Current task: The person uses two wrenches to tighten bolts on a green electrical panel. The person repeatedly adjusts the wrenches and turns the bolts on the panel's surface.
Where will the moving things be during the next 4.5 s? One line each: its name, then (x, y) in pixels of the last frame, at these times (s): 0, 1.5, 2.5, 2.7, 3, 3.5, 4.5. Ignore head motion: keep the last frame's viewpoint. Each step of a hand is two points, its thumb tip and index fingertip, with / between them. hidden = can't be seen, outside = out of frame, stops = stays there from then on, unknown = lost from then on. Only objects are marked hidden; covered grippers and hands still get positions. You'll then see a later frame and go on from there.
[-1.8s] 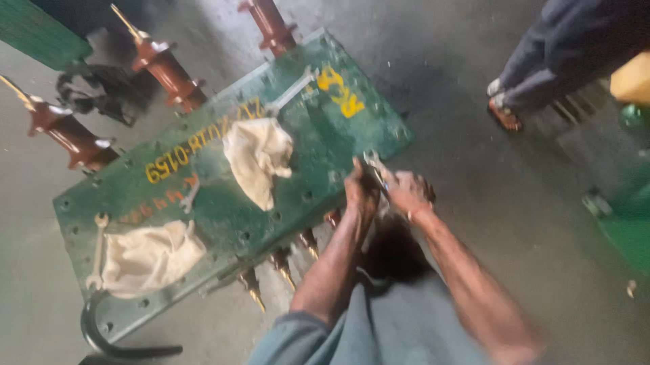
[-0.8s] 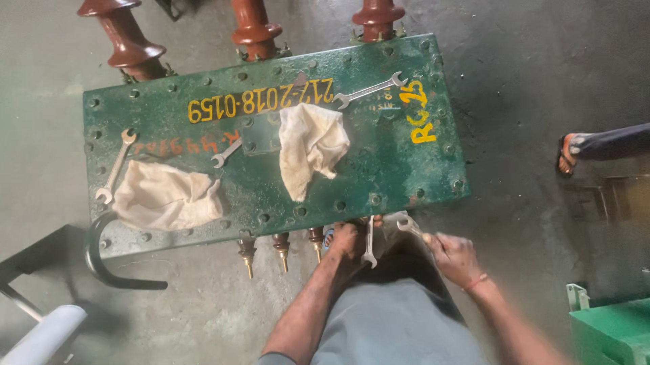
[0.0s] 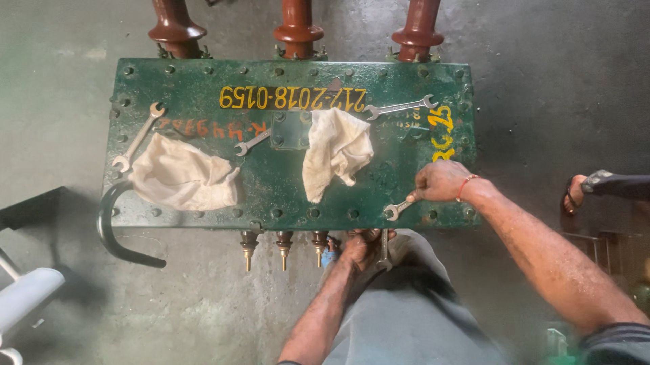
silver open-end wrench: (408, 203) (383, 203) (401, 226) (402, 243) (418, 230) (407, 223) (398, 266)
silver open-end wrench: (385, 248) (380, 258) (389, 258) (391, 258) (394, 258) (395, 252) (392, 252)
left hand: (377, 225)/(380, 218) (359, 220)/(367, 218) (381, 189)/(399, 199) (377, 202)/(395, 211) (371, 218)/(388, 228) (375, 210)/(390, 216) (386, 237)/(387, 233)
right hand: (410, 200)/(427, 193) (388, 197)/(395, 188) (401, 232)/(407, 241) (412, 254)/(417, 267) (424, 235)/(440, 239) (412, 222)/(423, 223) (416, 260)/(410, 269)

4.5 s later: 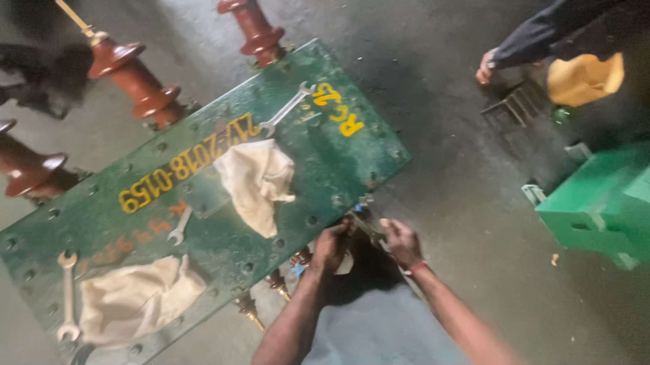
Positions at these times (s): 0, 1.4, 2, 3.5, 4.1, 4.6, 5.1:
silver open-end wrench: (374, 233) (336, 203) (335, 203) (333, 247) (345, 196) (316, 196) (303, 200)
silver open-end wrench: (362, 225) hidden (329, 258) hidden (328, 255) (325, 259) (322, 259)
left hand: (348, 217)/(347, 213) (320, 233)/(324, 231) (318, 234)/(320, 231) (322, 235)/(330, 233) (315, 233)/(321, 228) (309, 240)/(312, 237) (298, 240)/(309, 236)
right hand: (383, 219)/(384, 229) (339, 199)/(349, 189) (335, 194)/(345, 185) (355, 254)/(346, 250) (359, 185)/(349, 186) (316, 181)/(308, 184) (297, 185)/(292, 187)

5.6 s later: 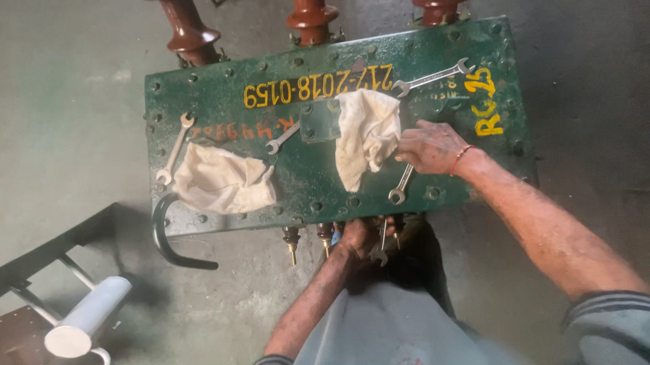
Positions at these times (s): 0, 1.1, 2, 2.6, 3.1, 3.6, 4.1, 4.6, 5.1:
silver open-end wrench: (406, 176) (424, 217) (384, 198) (440, 206) (440, 206) (440, 207) (410, 170) (451, 189) (434, 208)
silver open-end wrench: (383, 240) (392, 246) (389, 248) (396, 239) (392, 236) (398, 237) (398, 228) (399, 232) (396, 235)
left hand: (380, 213)/(383, 211) (393, 223)/(398, 212) (396, 213)/(398, 206) (400, 217)/(401, 208) (401, 210)/(405, 205) (408, 208)/(408, 205) (407, 203)/(410, 199) (406, 212)/(408, 207) (402, 212)/(405, 204)
right hand: (399, 157)/(404, 152) (426, 220)/(436, 216) (334, 198)/(343, 196) (456, 203)/(457, 187) (364, 167)/(356, 153) (450, 217)/(454, 196) (401, 124)/(402, 117) (459, 206)/(460, 193) (447, 220)/(436, 204)

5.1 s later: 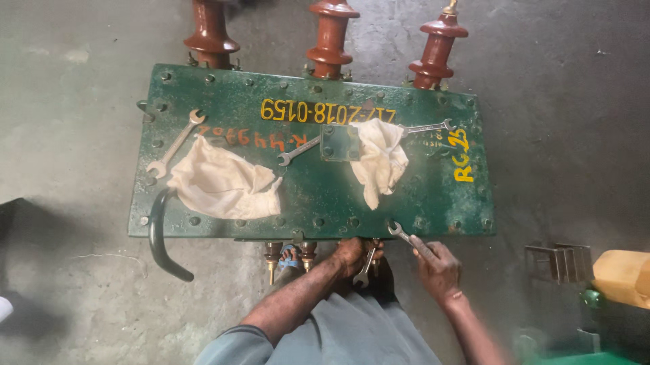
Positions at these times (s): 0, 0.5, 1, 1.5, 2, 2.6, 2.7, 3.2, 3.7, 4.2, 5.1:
silver open-end wrench: (410, 240) (409, 233) (415, 223) (422, 213) (405, 207) (414, 231) (411, 239) (372, 237) (409, 214) (384, 248) (407, 243)
right hand: (419, 252)/(414, 237) (413, 245)/(405, 227) (352, 208)/(349, 195) (421, 166)/(435, 184) (405, 154)/(417, 174) (437, 213)/(442, 227) (430, 237)/(433, 250) (346, 262)/(355, 241) (420, 176)/(426, 174) (371, 271)/(369, 258) (412, 256)/(421, 251)

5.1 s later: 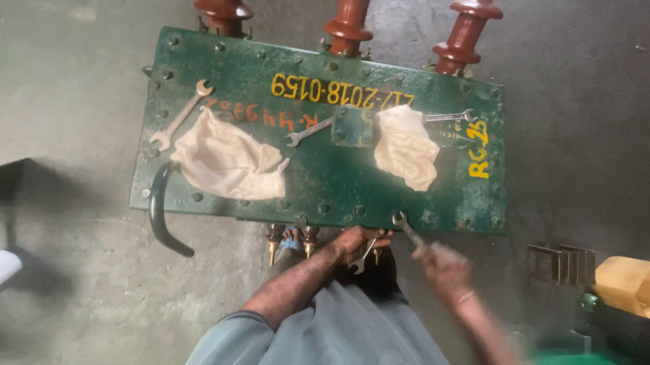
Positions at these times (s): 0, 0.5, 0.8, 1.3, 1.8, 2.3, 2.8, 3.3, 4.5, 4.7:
silver open-end wrench: (412, 234) (411, 212) (410, 197) (418, 216) (383, 236) (392, 209) (410, 211) (419, 206) (415, 215) (413, 232)
white cloth rag: (406, 147) (406, 147) (406, 147) (406, 147) (406, 147) (406, 147) (406, 147) (473, 182) (371, 117) (371, 117)
left hand: (385, 231)/(388, 225) (382, 229)/(389, 225) (379, 220)/(384, 224) (377, 221)/(380, 226) (378, 223)/(387, 234) (375, 221)/(383, 227) (369, 219)/(378, 228) (372, 217)/(382, 224) (373, 221)/(382, 224) (376, 221)/(385, 227)
right hand: (417, 248)/(427, 244) (349, 197)/(355, 201) (423, 136)/(423, 132) (438, 196)/(451, 191) (363, 264)/(366, 257) (388, 162)/(393, 148) (429, 216)/(431, 207) (466, 197)/(475, 171) (443, 221)/(437, 211) (428, 256)/(426, 230)

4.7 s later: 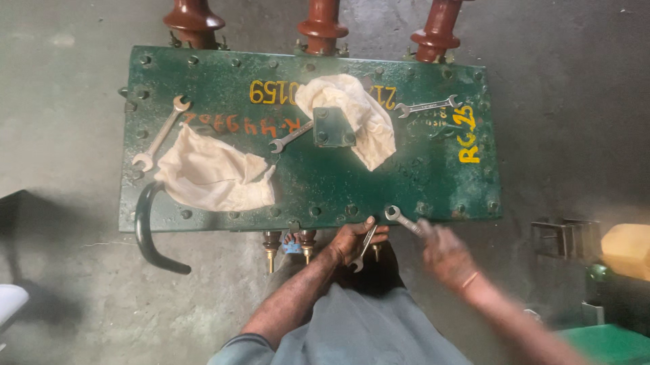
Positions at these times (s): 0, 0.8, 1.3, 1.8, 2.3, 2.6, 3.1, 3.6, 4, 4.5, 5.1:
silver open-end wrench: (409, 224) (389, 192) (395, 192) (407, 210) (380, 225) (354, 203) (400, 203) (381, 238) (361, 233) (396, 216) (391, 217)
silver open-end wrench: (365, 247) (363, 247) (362, 247) (355, 245) (356, 242) (355, 255) (359, 248) stops
left hand: (371, 217)/(382, 221) (369, 217)/(380, 219) (369, 219)/(379, 224) (358, 218)/(368, 223) (360, 210)/(373, 217) (361, 209)/(375, 210) (359, 218)/(370, 220) (351, 224)/(360, 221) (352, 225)/(362, 232) (355, 224)/(366, 228) (354, 215)/(366, 221)
right hand: (427, 247)/(421, 221) (379, 146)/(382, 143) (391, 146)/(393, 146) (431, 190)/(434, 195) (382, 246)/(373, 249) (358, 232)/(348, 228) (415, 198)/(417, 195) (399, 240)/(397, 242) (354, 247)/(346, 253) (414, 214)/(429, 217) (406, 212)/(415, 213)

